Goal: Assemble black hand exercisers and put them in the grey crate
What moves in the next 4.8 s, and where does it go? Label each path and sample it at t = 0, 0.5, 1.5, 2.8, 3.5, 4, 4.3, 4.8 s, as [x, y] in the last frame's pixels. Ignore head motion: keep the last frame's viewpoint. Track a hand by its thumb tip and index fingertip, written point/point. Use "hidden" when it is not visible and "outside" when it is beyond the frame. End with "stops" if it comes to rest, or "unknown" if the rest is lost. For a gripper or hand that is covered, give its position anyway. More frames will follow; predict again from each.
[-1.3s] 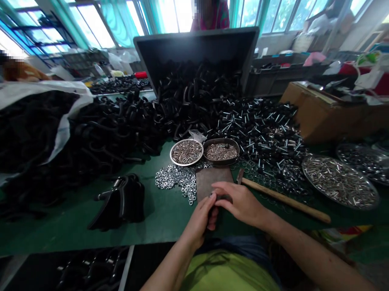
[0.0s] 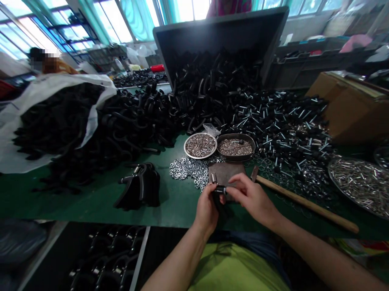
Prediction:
black exerciser handle with metal spring: [218, 197] [215, 195] [224, 188] [226, 189] [217, 181] [216, 191] [219, 186] [226, 189]
left hand: [216, 185]/[218, 190] [216, 184]/[217, 189] [227, 198]/[223, 184] [229, 200]/[225, 179] [226, 186]/[219, 175] [209, 173]/[217, 179] [221, 179]/[223, 179] [232, 200]/[226, 182]
right hand: [229, 190]/[227, 189] [229, 192]/[224, 183] [200, 147]/[201, 149] [230, 167]/[230, 169] [239, 149]/[238, 149] [225, 180]/[225, 181] [228, 179]/[225, 179] [256, 183]/[255, 180]

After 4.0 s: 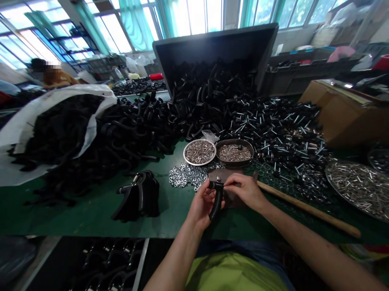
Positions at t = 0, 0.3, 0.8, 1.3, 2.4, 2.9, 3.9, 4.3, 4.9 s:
black exerciser handle with metal spring: [217, 199] [220, 193] [226, 196] [227, 195] [226, 197] [212, 195] [224, 192] [226, 200] [226, 198]
wooden-handled hammer: [303, 207] [303, 207] [303, 206] [301, 202] [301, 200] [301, 200] [301, 200] [301, 200] [308, 195]
left hand: [209, 180]/[217, 186] [222, 186]/[223, 186] [233, 208]/[226, 189] [232, 207]/[224, 190] [230, 208]/[227, 187] [205, 181]/[211, 185] [227, 193]/[225, 184] [233, 211]/[228, 187] [230, 212]/[225, 194]
right hand: [225, 187]/[225, 188] [228, 186]/[226, 186] [256, 189]/[255, 185] [275, 191]/[275, 189] [268, 188]/[267, 185] [235, 197]/[233, 199] [231, 191]/[228, 190] [233, 195]/[230, 194] [274, 184]/[276, 184]

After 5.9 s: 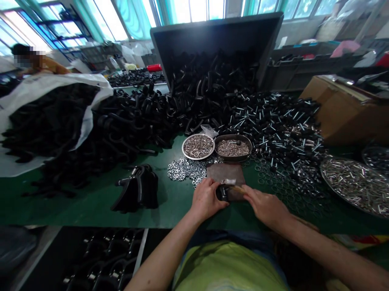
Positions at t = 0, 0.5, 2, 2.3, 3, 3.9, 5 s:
black exerciser handle with metal spring: [222, 192] [222, 192] [227, 195] [228, 196] [229, 198] [234, 209] [230, 208]
wooden-handled hammer: [277, 211] [281, 209] [299, 195] stops
black hooked exerciser handle: hidden hidden hidden [130, 149] [179, 182] [214, 203] [215, 198]
left hand: [227, 205]/[222, 189] [227, 204]/[221, 188] [215, 185]/[216, 178] [136, 140]/[132, 140] [185, 173]/[183, 161] [237, 213]/[222, 191] [232, 210]/[222, 181]
right hand: [251, 192]/[244, 185] [253, 193]/[247, 189] [227, 179]/[229, 175] unknown

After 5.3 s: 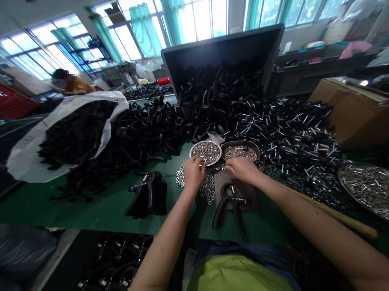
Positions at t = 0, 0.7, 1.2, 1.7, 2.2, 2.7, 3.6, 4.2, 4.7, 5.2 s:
black exerciser handle with metal spring: [237, 210] [237, 210] [237, 210] [238, 210] [238, 209] [238, 208] [236, 208] [222, 192] stops
wooden-handled hammer: [316, 206] [316, 206] [316, 206] [316, 206] [313, 205] [288, 207] [291, 221] [311, 203] [280, 192] [280, 192]
black hooked exerciser handle: [221, 208] [221, 208] [221, 208] [226, 194] [225, 192] [225, 191] [224, 191] [237, 194] [236, 199] [236, 199]
left hand: [206, 165]/[206, 163] [197, 151]/[196, 151] [222, 193]/[222, 195] [230, 195]/[229, 197] [227, 205]/[232, 196] [226, 205]/[233, 195] [223, 204]/[227, 192] [237, 205]/[236, 195] [233, 159]/[233, 158] [236, 156]/[235, 156]
right hand: [227, 168]/[228, 170] [213, 148]/[211, 149] [234, 181]/[230, 180] [230, 185]/[228, 185] [272, 186]/[276, 183] [256, 189]/[248, 180] [264, 208]/[256, 194] [266, 177]/[264, 173] [247, 156]/[248, 157] [237, 154]/[235, 154]

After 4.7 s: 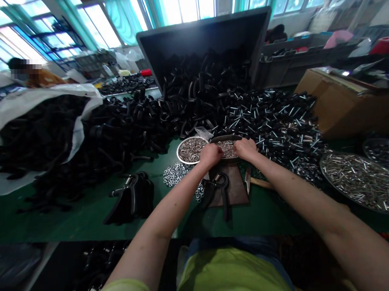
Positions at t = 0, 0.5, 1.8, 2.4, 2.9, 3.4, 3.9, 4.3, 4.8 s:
black exerciser handle with metal spring: [210, 191] [210, 191] [207, 199] [209, 194] [209, 190] [209, 195] [209, 195] [212, 188] [213, 188]
wooden-handled hammer: [267, 185] [267, 185] [267, 185] [267, 185] [267, 185] [267, 185] [267, 185] [292, 194] [273, 174]
left hand: [222, 154]/[221, 153] [224, 151]/[224, 151] [214, 174]/[215, 174] [218, 175]/[218, 176] [218, 187]/[219, 186] [219, 187]/[218, 184] [219, 186]/[219, 184] [213, 196]/[219, 184] [210, 198]/[219, 185]
right hand: [235, 150]/[237, 151] [226, 149]/[224, 149] [237, 160]/[236, 158] [227, 154]/[227, 153] [230, 148]/[227, 148] [222, 173]/[221, 174] [220, 174]/[219, 173] [267, 187]/[268, 183] [264, 177]/[255, 160]

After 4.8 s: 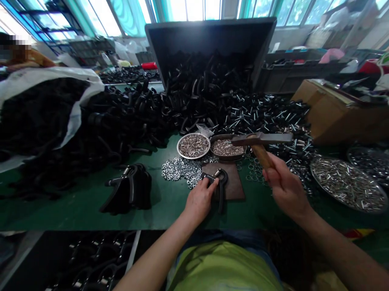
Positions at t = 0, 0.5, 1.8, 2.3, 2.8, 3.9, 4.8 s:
black exerciser handle with metal spring: [211, 183] [211, 183] [134, 172] [117, 180] [112, 190] [131, 218] hidden
wooden-handled hammer: [270, 170] [258, 187] hidden [248, 177] [248, 177] hidden hidden
black hooked exerciser handle: [222, 190] [222, 191] [149, 173] [133, 183] [132, 190] [142, 206] outside
stack of black hand exercisers: [128, 189] [128, 189] [128, 189] [128, 189] [124, 197] [129, 200] outside
left hand: [208, 192]/[218, 180] [208, 192]/[218, 180] [136, 178]/[130, 184] [99, 182]/[113, 193] [110, 184]/[126, 186] [145, 212]/[144, 200] outside
right hand: [263, 172]/[255, 157] [244, 178]/[237, 168] unknown

